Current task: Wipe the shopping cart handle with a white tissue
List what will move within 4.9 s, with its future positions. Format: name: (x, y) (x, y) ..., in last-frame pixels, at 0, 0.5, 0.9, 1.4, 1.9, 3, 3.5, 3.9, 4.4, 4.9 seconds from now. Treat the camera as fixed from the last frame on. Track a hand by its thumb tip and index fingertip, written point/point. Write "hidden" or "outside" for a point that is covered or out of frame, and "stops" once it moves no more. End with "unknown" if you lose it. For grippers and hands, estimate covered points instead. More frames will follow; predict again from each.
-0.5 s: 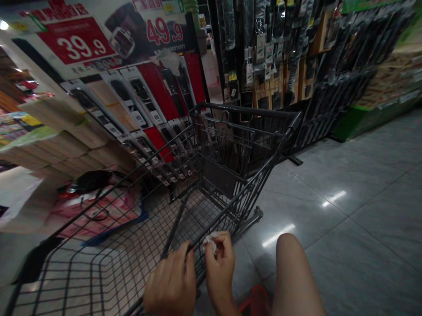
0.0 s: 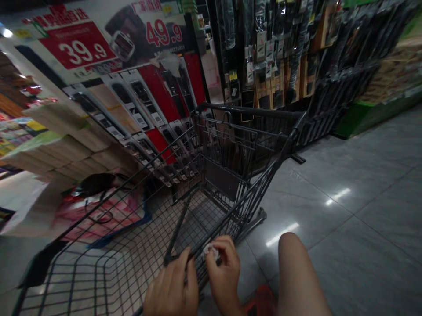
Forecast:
crumpled white tissue: (210, 252) (241, 213) (223, 229) (210, 247) (256, 196) (250, 202) (264, 191) (257, 188) (209, 246) (247, 205)
black wire shopping cart: (188, 205) (190, 203) (187, 204) (186, 206) (187, 202) hidden hidden hidden (199, 198) (204, 196)
right hand: (212, 252)/(209, 251) (240, 213)/(244, 212) (222, 232)/(222, 237) (213, 248)/(211, 250) (253, 194)/(258, 194) (247, 205)/(245, 201) (265, 197)/(263, 193) (257, 194)/(254, 189) (210, 254)/(205, 246) (247, 207)/(244, 204)

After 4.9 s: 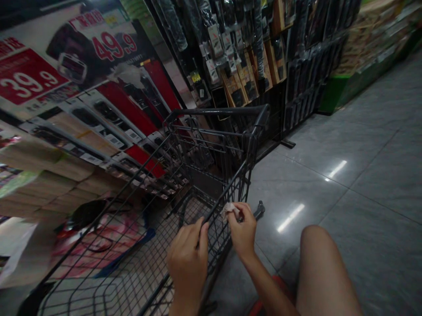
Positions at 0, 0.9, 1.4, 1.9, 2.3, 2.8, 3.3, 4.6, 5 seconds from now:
crumpled white tissue: (231, 210) (221, 237) (243, 191) (242, 207) (241, 198) (236, 200) (216, 198) (198, 251) (194, 246)
black wire shopping cart: (179, 213) (177, 216) (177, 214) (177, 213) (176, 215) (167, 215) (157, 215) (127, 267) (127, 268)
left hand: (206, 229)/(204, 222) (206, 228)/(204, 221) (206, 228)/(204, 219) (206, 227)/(204, 219) (206, 226)/(205, 217) (202, 218)/(202, 214) (191, 201)/(191, 200) outside/(133, 310) (127, 315)/(134, 310)
right hand: (231, 212)/(228, 210) (222, 238)/(219, 239) (244, 193)/(239, 191) (242, 210)/(239, 212) (240, 202)/(238, 197) (234, 205)/(231, 202) (215, 202)/(213, 207) (190, 253)/(196, 249) (189, 251)/(195, 245)

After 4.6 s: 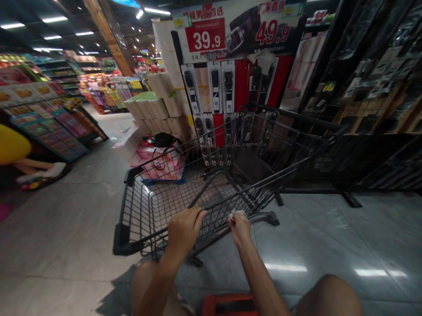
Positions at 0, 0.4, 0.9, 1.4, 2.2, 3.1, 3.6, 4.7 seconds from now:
crumpled white tissue: (238, 215) (242, 210) (235, 223) (237, 223) (238, 219) (237, 220) (247, 210) (250, 222)
black wire shopping cart: (211, 186) (211, 187) (214, 187) (216, 189) (219, 187) (219, 186) stops
left hand: (205, 212)/(202, 213) (206, 212)/(203, 213) (207, 212)/(203, 213) (209, 211)/(207, 209) (231, 200)/(226, 198) (227, 201)/(224, 199) stops
right hand: (232, 212)/(236, 213) (237, 210)/(241, 210) (233, 224)/(236, 224) (235, 220)/(238, 222) (236, 217)/(238, 216) (238, 215)/(241, 218) (245, 208)/(248, 209) (249, 222)/(252, 221)

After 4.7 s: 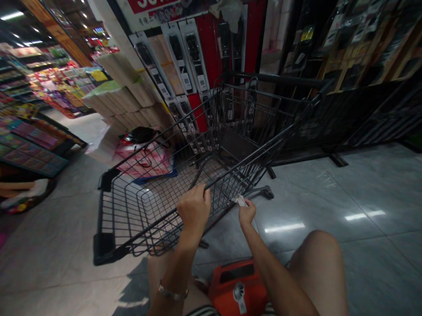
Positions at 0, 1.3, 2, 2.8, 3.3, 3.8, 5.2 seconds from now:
crumpled white tissue: (240, 201) hidden (238, 189) (235, 194) (237, 199) (240, 194) (243, 191)
black wire shopping cart: (200, 174) (205, 169) (205, 170) (206, 170) (206, 170) (205, 169) (213, 164)
left hand: (205, 189)/(205, 188) (205, 188)/(203, 186) (205, 188)/(204, 186) (203, 188)/(204, 189) (202, 189)/(203, 189) (202, 188)/(203, 188) (238, 169)/(232, 162)

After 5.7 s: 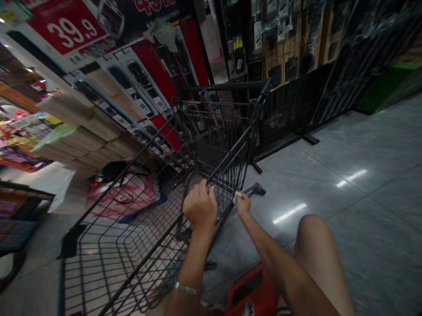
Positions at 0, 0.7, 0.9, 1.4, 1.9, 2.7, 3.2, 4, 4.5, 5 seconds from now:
crumpled white tissue: (237, 196) (238, 191) (235, 197) (238, 184) (241, 170) (244, 195) (236, 192) (233, 205) (239, 174) (241, 181)
right hand: (235, 194)/(234, 194) (237, 192)/(238, 193) (232, 196)/(233, 197) (238, 179)/(237, 179) (242, 168)/(242, 164) (243, 193)/(241, 193) (235, 190)/(234, 190) (231, 202)/(234, 203) (239, 172)/(241, 170) (242, 181)/(239, 180)

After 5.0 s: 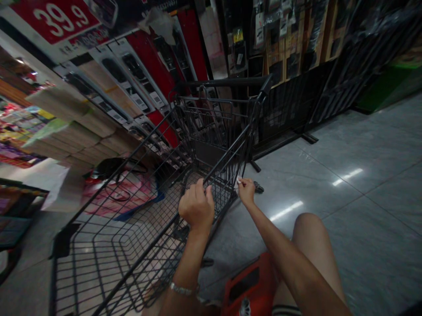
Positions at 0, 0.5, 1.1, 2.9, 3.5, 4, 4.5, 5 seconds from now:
crumpled white tissue: (239, 181) (242, 170) (241, 170) (210, 220) (204, 237) (203, 240) (207, 248) (198, 248)
black wire shopping cart: (183, 188) (183, 188) (181, 192) hidden hidden (149, 227) (140, 234) (143, 230)
right hand: (241, 181)/(238, 179) (242, 172)/(239, 165) (242, 172)/(239, 167) (209, 222)/(209, 222) (206, 235)/(205, 234) (203, 243)/(203, 240) (206, 252)/(207, 251) (199, 250)/(198, 251)

